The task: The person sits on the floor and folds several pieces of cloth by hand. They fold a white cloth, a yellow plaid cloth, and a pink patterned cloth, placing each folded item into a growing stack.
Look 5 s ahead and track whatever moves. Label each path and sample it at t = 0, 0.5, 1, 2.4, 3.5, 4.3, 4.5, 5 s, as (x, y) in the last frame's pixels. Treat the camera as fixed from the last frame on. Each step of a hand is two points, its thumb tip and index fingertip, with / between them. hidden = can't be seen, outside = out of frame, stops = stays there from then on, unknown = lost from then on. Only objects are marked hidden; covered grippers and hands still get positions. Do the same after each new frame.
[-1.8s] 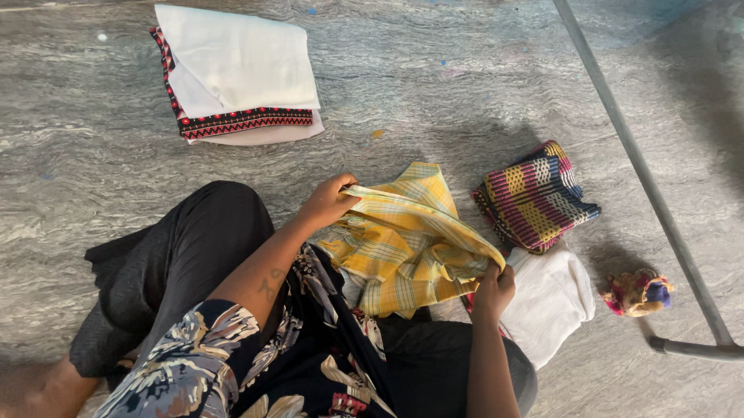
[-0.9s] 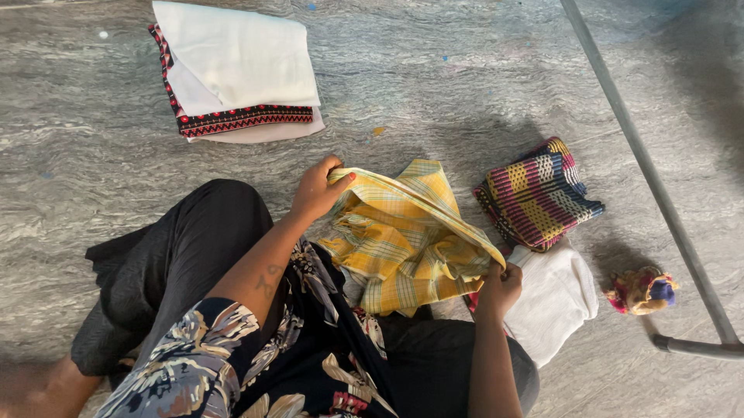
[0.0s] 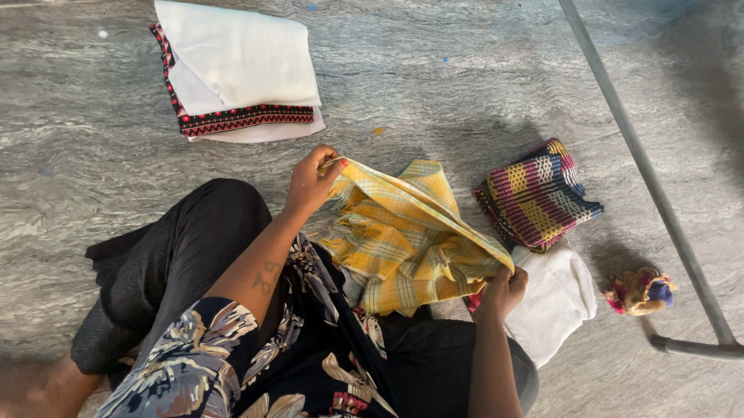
yellow plaid cloth: (409, 237) (402, 231) (396, 222) (393, 220) (391, 212) (392, 210) (395, 213) (402, 250)
left hand: (345, 163)/(339, 161) (333, 147)/(327, 150) (307, 132)/(309, 138) (409, 264)/(408, 258) (406, 265)/(410, 248) (395, 255)/(422, 244) (381, 254)/(403, 250) (378, 242)/(374, 224)
right hand: (508, 263)/(505, 266) (478, 268)/(496, 259) (485, 268)/(488, 268) (459, 251)/(453, 249) (413, 274)/(410, 253) (416, 282)/(412, 276) (416, 289)/(416, 285) (490, 293)/(483, 274)

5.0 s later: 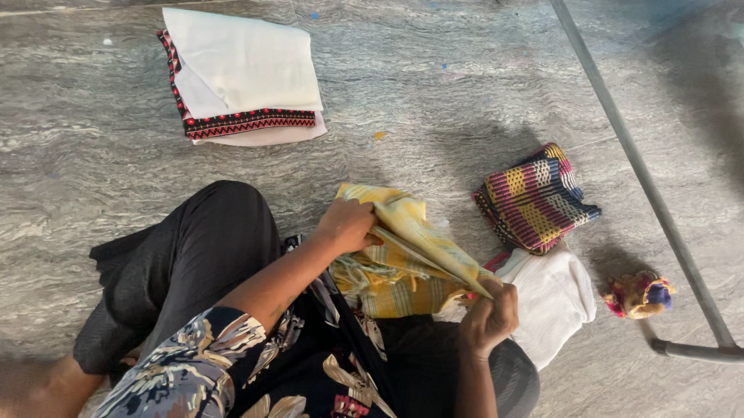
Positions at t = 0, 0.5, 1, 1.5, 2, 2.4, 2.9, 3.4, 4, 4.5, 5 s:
yellow plaid cloth: (402, 253) (411, 225) (472, 101) (435, 155) (422, 177) (413, 173) (416, 187) (437, 248) (410, 188) (465, 227) (455, 216)
left hand: (378, 246)/(375, 228) (380, 181)/(374, 154) (391, 170)/(398, 129) (386, 221)/(397, 193) (408, 272)/(426, 266) (431, 297)/(449, 292) (390, 269)/(409, 260) (374, 227)/(377, 219) (382, 210)/(376, 178) (314, 156)/(317, 142) (331, 215)/(330, 205)
right hand: (489, 296)/(482, 277) (518, 245)/(507, 235) (542, 224)/(544, 210) (503, 265)/(504, 256) (442, 288)/(454, 257) (422, 285)/(428, 261) (457, 313)/(442, 285) (605, 303)/(607, 294) (623, 299)/(627, 290) (664, 338)/(656, 328) (612, 319)/(615, 312)

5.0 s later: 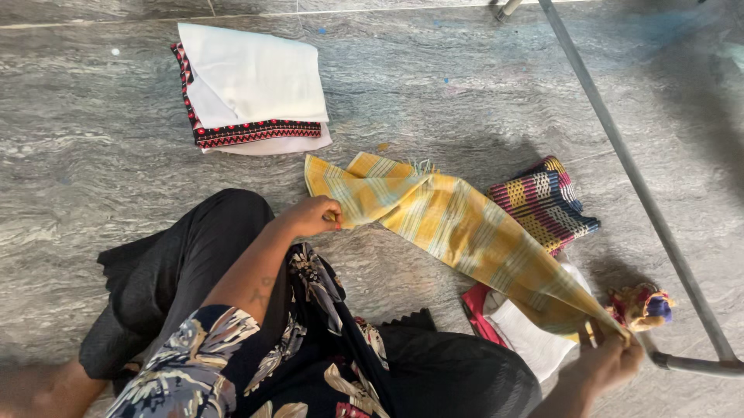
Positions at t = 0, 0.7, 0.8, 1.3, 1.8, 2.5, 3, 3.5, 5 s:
yellow plaid cloth: (459, 230) (444, 228) (444, 230) (443, 228) (441, 229) (458, 264) (480, 214) (426, 252) (473, 236)
left hand: (338, 227)/(338, 218) (375, 230)/(365, 207) (376, 224)/(369, 204) (378, 218)/(372, 204) (329, 143)/(325, 146) (340, 250)/(355, 191) (287, 84)/(292, 75) (293, 151)/(298, 146) (314, 114)/(308, 107)
right hand: (619, 335)/(622, 327) (555, 324)/(558, 311) (554, 323)/(559, 311) (547, 322)/(553, 309) (578, 343)/(582, 337) (656, 376)/(659, 371) outside/(740, 364) (618, 350)/(619, 339) (703, 350)/(706, 344)

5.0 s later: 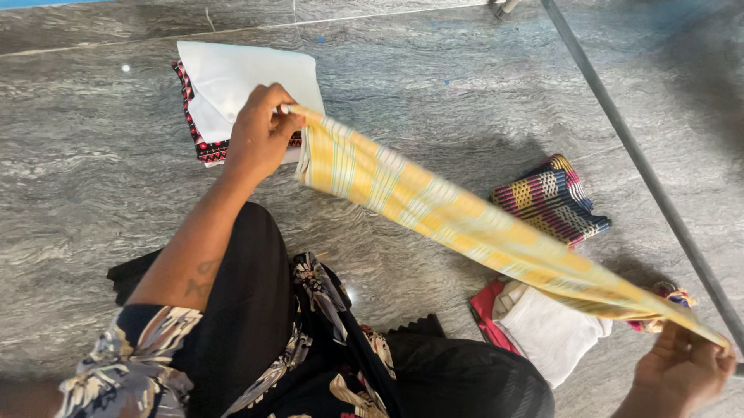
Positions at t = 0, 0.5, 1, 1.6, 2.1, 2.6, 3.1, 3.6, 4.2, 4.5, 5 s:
yellow plaid cloth: (471, 230) (453, 248) (443, 240) (394, 209) (396, 214) (390, 216) (399, 214) (417, 222) (411, 225) (412, 225) (412, 234)
left hand: (303, 115)/(297, 108) (302, 222)/(305, 200) (374, 277)/(374, 227) (374, 278)/(376, 265) (375, 270)/(375, 260) (333, 216)/(311, 185) (346, 212)/(331, 184) (371, 253)/(397, 236) (355, 223)/(380, 217) (366, 227)/(376, 226) (361, 215)/(366, 214)
right hand: (716, 336)/(719, 330) (621, 356)/(613, 344) (600, 311)/(603, 306) (392, 286)/(393, 252) (436, 251)/(449, 227) (436, 244)/(450, 225) (433, 242)/(451, 223) (434, 240)/(451, 222) (450, 266)/(446, 241) (444, 263)/(441, 239) (444, 266)/(442, 259)

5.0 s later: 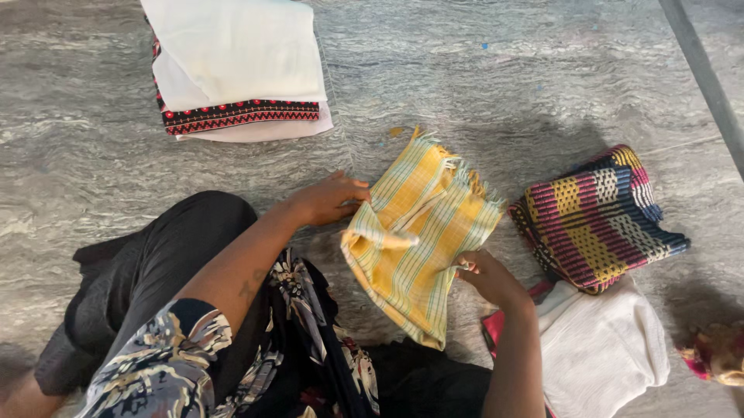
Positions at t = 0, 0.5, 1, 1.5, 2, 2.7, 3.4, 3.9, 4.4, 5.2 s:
yellow plaid cloth: (421, 235) (422, 208) (428, 211) (428, 210) (426, 210) (426, 209) (423, 211) (417, 209) (447, 208) (200, 7)
left hand: (359, 209)/(365, 207) (372, 197)/(365, 194) (375, 197)/(366, 168) (379, 230)/(396, 179) (371, 219)/(388, 180) (373, 240)/(398, 195) (376, 255)/(408, 215) (398, 256)/(422, 206) (416, 233)/(424, 201) (262, 56)/outside
right hand: (457, 274)/(457, 265) (468, 257)/(465, 262) (476, 249)/(476, 257) (458, 269)/(472, 242) (458, 269)/(480, 246) (446, 269)/(458, 247) (453, 242)/(475, 239) (449, 235)/(439, 221) (498, 219)/(468, 202) (485, 206)/(461, 205)

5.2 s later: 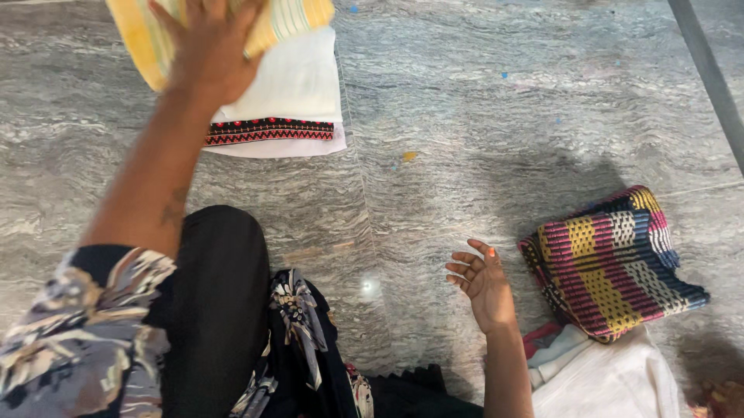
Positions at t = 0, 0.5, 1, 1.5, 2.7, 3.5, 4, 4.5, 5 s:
yellow plaid cloth: (215, 23) (256, 58) (248, 43) stops
crumpled white cloth: (604, 379) (604, 379) (604, 379) outside (572, 416) (397, 312) (399, 298) (390, 309) (391, 294)
left hand: (275, 77)/(275, 19) (293, 134)/(300, 83) (347, 378)/(366, 319) outside (374, 263)/(378, 256) (376, 288)/(379, 247) (379, 254)/(376, 230) (391, 316)/(416, 260) (389, 319)/(405, 297)
right hand: (495, 248)/(469, 241) (490, 245)/(465, 239) (466, 261)/(455, 257) (543, 333)/(611, 349) (556, 379)/(585, 370) (444, 300)/(473, 298) (451, 301)/(479, 290) (444, 300)/(467, 273) (408, 306)/(440, 276)

